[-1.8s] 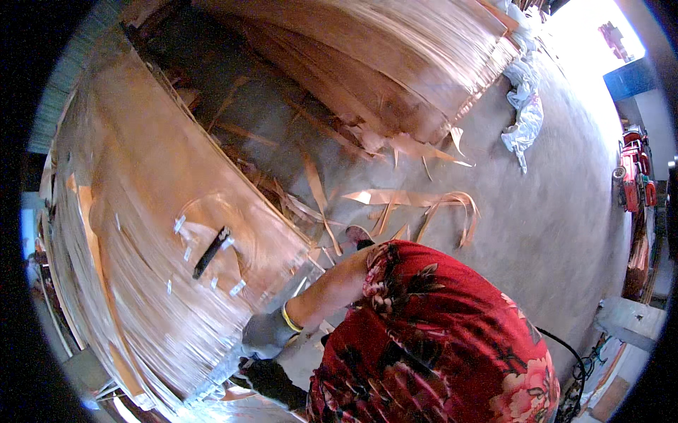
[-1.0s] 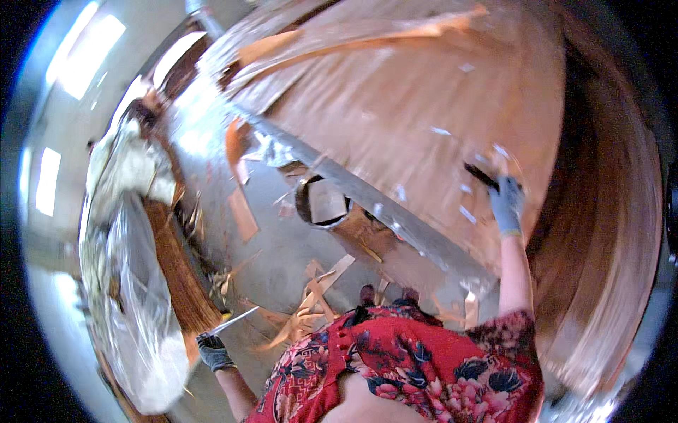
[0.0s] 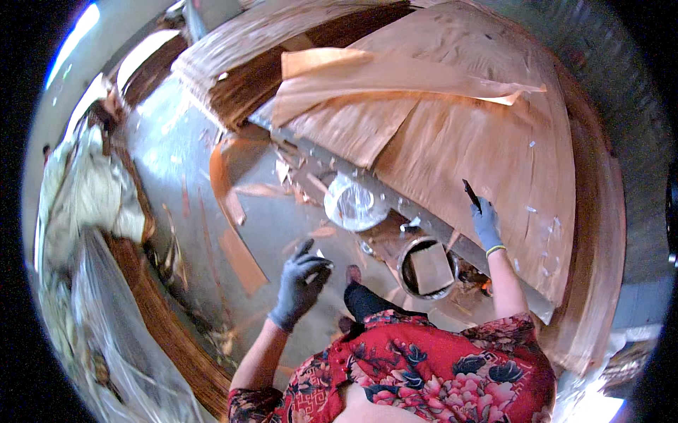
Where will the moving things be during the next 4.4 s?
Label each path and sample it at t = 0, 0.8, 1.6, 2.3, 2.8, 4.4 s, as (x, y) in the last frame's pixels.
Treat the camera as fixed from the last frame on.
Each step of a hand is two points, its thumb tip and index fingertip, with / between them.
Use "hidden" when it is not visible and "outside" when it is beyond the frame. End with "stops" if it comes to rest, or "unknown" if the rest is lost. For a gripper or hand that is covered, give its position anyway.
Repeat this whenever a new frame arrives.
black utility knife: (472, 197) (464, 172) stops
long white tape strip: (322, 257) (373, 143) (379, 169) (373, 166) (376, 166) (416, 103)
left hand: (323, 272)/(326, 268) (365, 150)/(369, 152) (358, 185)/(376, 154) (355, 185)/(366, 162) (355, 182)/(370, 159) (400, 104)/(405, 82)
right hand: (471, 204)/(475, 200) (370, 168)/(370, 162) (386, 184)/(384, 192) (379, 180)/(382, 189) (384, 184)/(385, 190) (420, 109)/(422, 119)

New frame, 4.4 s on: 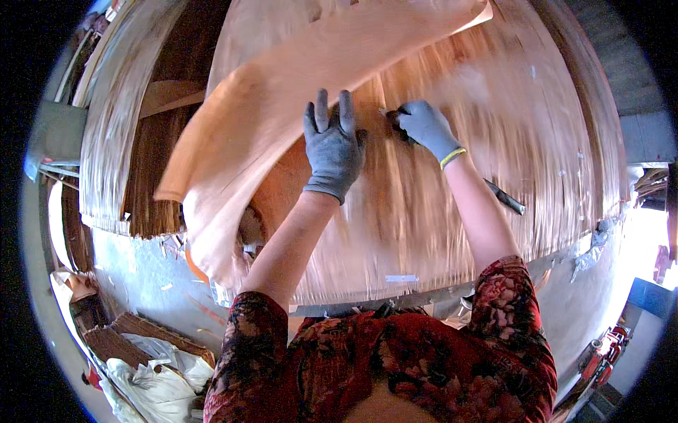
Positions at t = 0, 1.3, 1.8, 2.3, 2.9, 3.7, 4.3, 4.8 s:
black utility knife: (502, 196) (502, 196) (502, 196) (489, 185) (490, 211) (366, 220) (278, 239) (178, 165)
long white tape strip: (385, 113) hidden (442, 210) (469, 214) (469, 214) hidden hidden hidden
left hand: (365, 133)/(350, 95) (389, 214)/(403, 192) (396, 208)/(408, 194) (278, 303)/(276, 288) (249, 305)/(214, 299) outside/(129, 407) (99, 286)/(88, 240) (110, 189)/(106, 159)
right hand: (393, 115)/(401, 123) (415, 192)/(419, 189) (440, 209)/(441, 218) (484, 179)/(493, 172) (484, 196)/(482, 190) (361, 209)/(371, 224) (281, 225)/(289, 218) (185, 171)/(203, 155)

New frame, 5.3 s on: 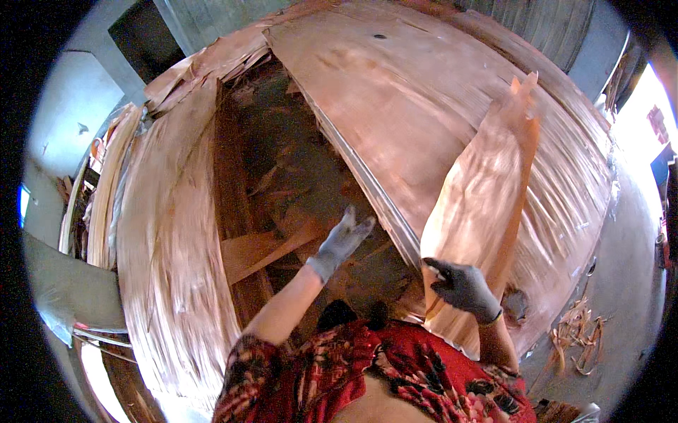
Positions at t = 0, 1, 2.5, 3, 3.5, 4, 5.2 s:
black utility knife: (438, 266) (499, 241) (529, 340) (529, 344) (530, 344) (528, 343) (501, 305)
ragged orange veneer sheet: (482, 201) (455, 170) (474, 237) (480, 240) (485, 220) (473, 227) (457, 228)
left hand: (349, 236)/(358, 216) (434, 120)/(435, 124) (465, 250)/(463, 255) (467, 254)/(462, 259) (486, 232)/(484, 243) (467, 247)/(465, 257) (488, 267)/(507, 247)
right hand: (435, 286)/(428, 259) (495, 254)/(500, 245) (517, 343)/(525, 337) (511, 342)/(524, 339) (517, 340)/(526, 338) (514, 339)/(523, 339) (504, 290)/(497, 290)

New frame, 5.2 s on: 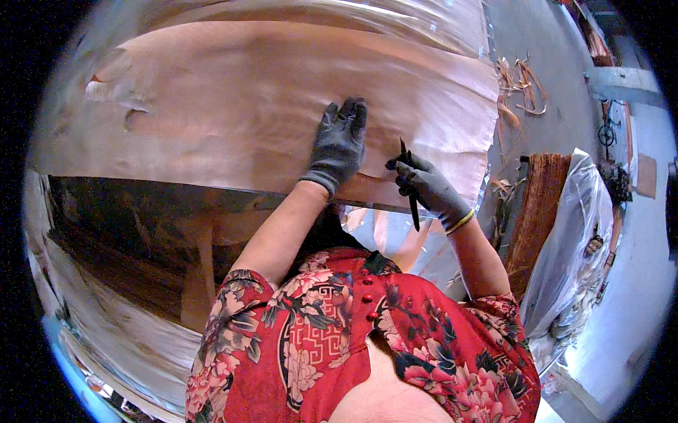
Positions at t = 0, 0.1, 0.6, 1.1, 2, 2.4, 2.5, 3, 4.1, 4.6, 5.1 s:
black utility knife: (409, 184) (410, 178) (383, 150) (375, 144) (436, 185) (490, 185) (499, 176) (397, 115) (491, 148) (415, 126) (424, 130)
ragged orange veneer sheet: (297, 95) (297, 95) (297, 95) (297, 95) (297, 95) (297, 95) (297, 95) (297, 95) (297, 95) (297, 95) (269, 105)
left hand: (358, 138)/(362, 103) (360, 138)/(363, 103) (360, 134)/(363, 102) (361, 135)/(362, 100) (357, 156)/(343, 99) (359, 153)/(344, 96) (362, 154)/(345, 95) (372, 151)/(340, 96) (353, 157)/(330, 99) (367, 159)/(336, 100) (270, 40)/(281, 3)
right hand: (398, 163)/(390, 164) (395, 160)/(389, 156) (384, 154)/(383, 153) (378, 158)/(387, 154) (447, 198)/(449, 187) (499, 189)/(496, 184) (504, 178)/(499, 173) (384, 126)/(385, 122) (495, 149)/(494, 147) (418, 134)/(416, 126) (424, 137)/(427, 132)

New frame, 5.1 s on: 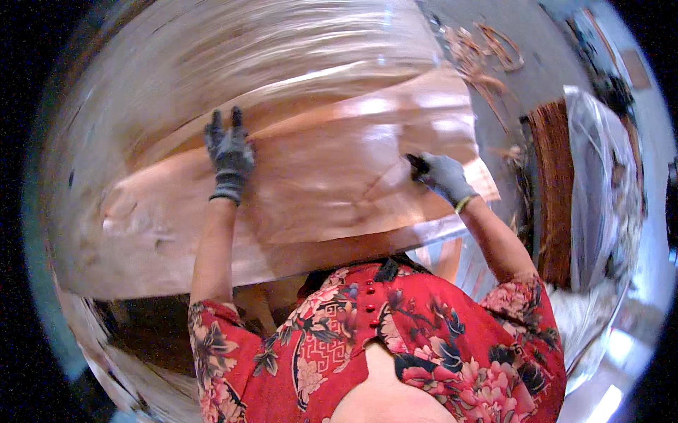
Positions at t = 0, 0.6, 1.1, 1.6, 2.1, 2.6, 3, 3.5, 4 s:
black utility knife: (417, 163) (414, 169) (407, 172) (440, 222) (411, 231) (399, 247) (417, 228) (503, 215) (413, 158)
ragged orange veneer sheet: (275, 185) (139, 149) (139, 203) stops
small cut veneer patch: hidden (430, 188) (460, 183) (447, 185) stops
left hand: (249, 139)/(241, 106) (150, 156)/(114, 146) (382, 210)/(384, 176) (381, 212)/(381, 175) (391, 207)/(390, 171) unknown
right hand: (419, 170)/(420, 163) (416, 175)/(422, 169) (422, 190)/(427, 180) (461, 222)/(463, 219) (430, 233)/(428, 226) (418, 245)/(411, 237) (432, 230)/(432, 223) (501, 221)/(506, 203) (423, 168)/(432, 148)

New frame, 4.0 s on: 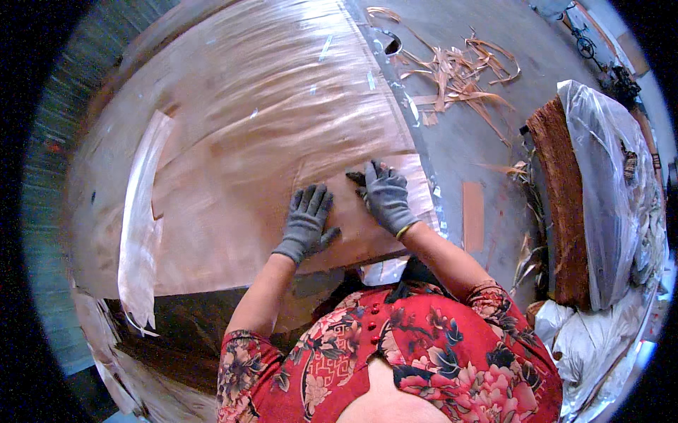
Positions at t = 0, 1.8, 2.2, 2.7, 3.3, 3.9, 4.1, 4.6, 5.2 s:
black utility knife: (358, 179) (358, 238) stops
long white tape strip: (325, 48) (325, 48) (325, 48) (325, 48) (313, 66) (317, 58) (316, 64) (317, 61) (317, 58)
short tape scrap: hidden (403, 148) (428, 115) (368, 52) hidden hidden hidden hidden hidden
left hand: (334, 230)/(326, 194) (417, 143)/(419, 153) (398, 120)/(399, 116) (440, 123)/(422, 133) (311, 91)/(286, 79) (310, 88)/(286, 80) (311, 86)/(288, 76) (311, 86)/(295, 77) (313, 83)/(298, 75)
right hand: (363, 186)/(369, 165) (414, 134)/(410, 132) (457, 109)/(454, 108) (378, 56)/(374, 55) (318, 53)/(315, 54) (322, 47)/(319, 49) stops

